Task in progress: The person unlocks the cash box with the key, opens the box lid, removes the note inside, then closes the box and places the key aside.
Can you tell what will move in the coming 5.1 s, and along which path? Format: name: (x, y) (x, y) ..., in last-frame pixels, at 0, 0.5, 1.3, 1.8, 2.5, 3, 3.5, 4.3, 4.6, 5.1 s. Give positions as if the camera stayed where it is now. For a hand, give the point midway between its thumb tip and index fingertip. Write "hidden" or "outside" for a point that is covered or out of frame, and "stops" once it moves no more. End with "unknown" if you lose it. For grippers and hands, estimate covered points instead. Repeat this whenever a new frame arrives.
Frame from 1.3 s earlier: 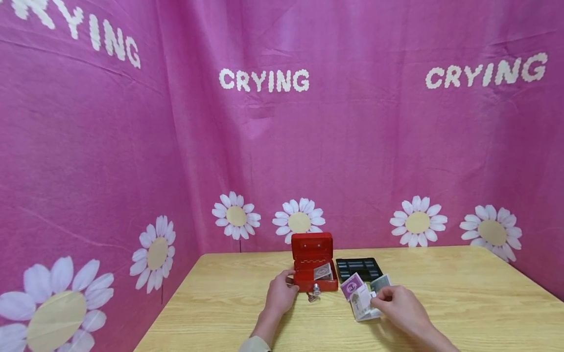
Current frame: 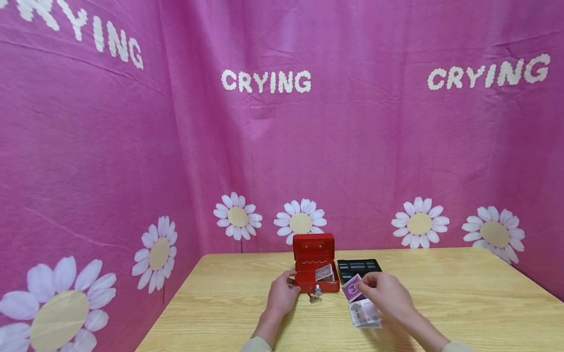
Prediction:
right hand: (357, 282) (347, 272) (340, 269) (337, 270) (336, 270) (334, 272) stops

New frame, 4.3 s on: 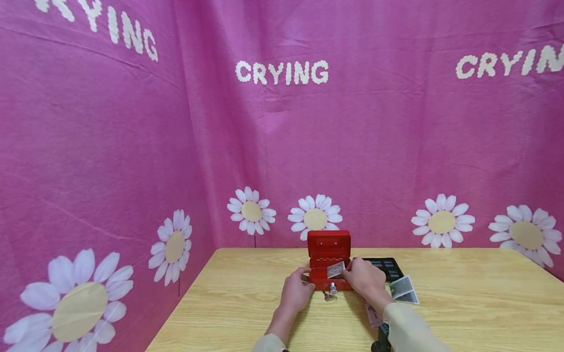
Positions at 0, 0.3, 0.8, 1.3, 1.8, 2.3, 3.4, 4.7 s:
brown folded banknote: (336, 269) (336, 269) (334, 270) (333, 267) (332, 264) (338, 261) (359, 269) (405, 292)
right hand: (347, 271) (348, 271) (345, 269) (342, 264) (343, 261) (348, 258) (373, 269) (415, 289)

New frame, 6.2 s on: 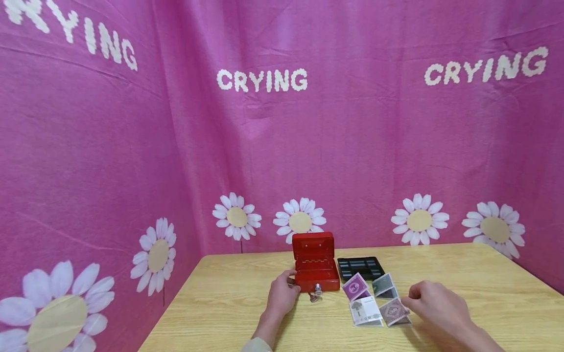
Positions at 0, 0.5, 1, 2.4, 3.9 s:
right hand: (406, 299) (392, 277) (383, 265) (375, 258) (375, 262)

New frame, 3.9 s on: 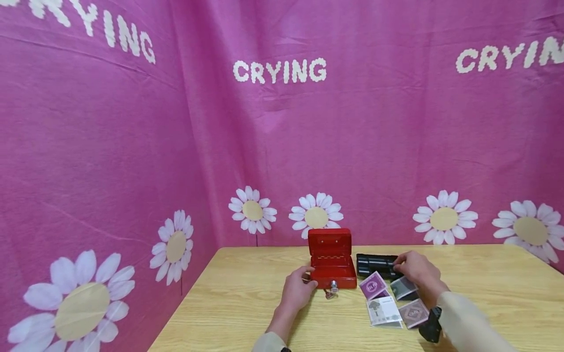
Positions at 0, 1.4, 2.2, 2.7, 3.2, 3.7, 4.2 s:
black coin tray: (378, 265) (375, 258) (356, 260) (343, 261) (337, 263) (333, 265) (332, 266)
right hand: (394, 262) (389, 254) (370, 256) (359, 258) (352, 257) (349, 259) (349, 261)

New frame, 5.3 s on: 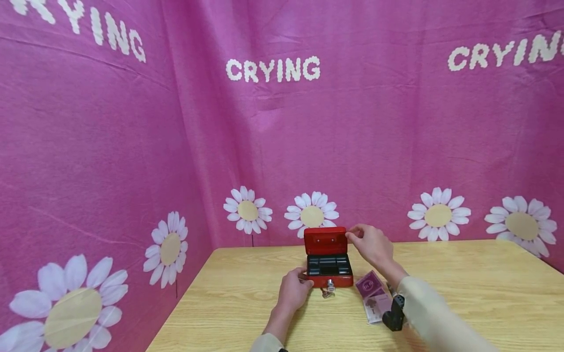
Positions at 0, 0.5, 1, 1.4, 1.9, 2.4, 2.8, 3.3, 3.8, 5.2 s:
right hand: (348, 230) (346, 223) (346, 223) (346, 224) (344, 226) (344, 230) (344, 237) (346, 244) (349, 252) (350, 262)

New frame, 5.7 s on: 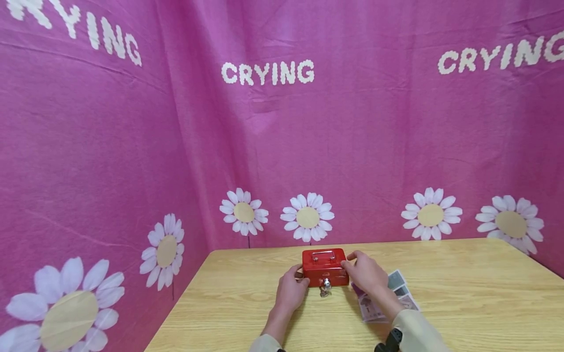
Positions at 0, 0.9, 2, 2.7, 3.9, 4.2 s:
right hand: (346, 258) (335, 277) (330, 283) stops

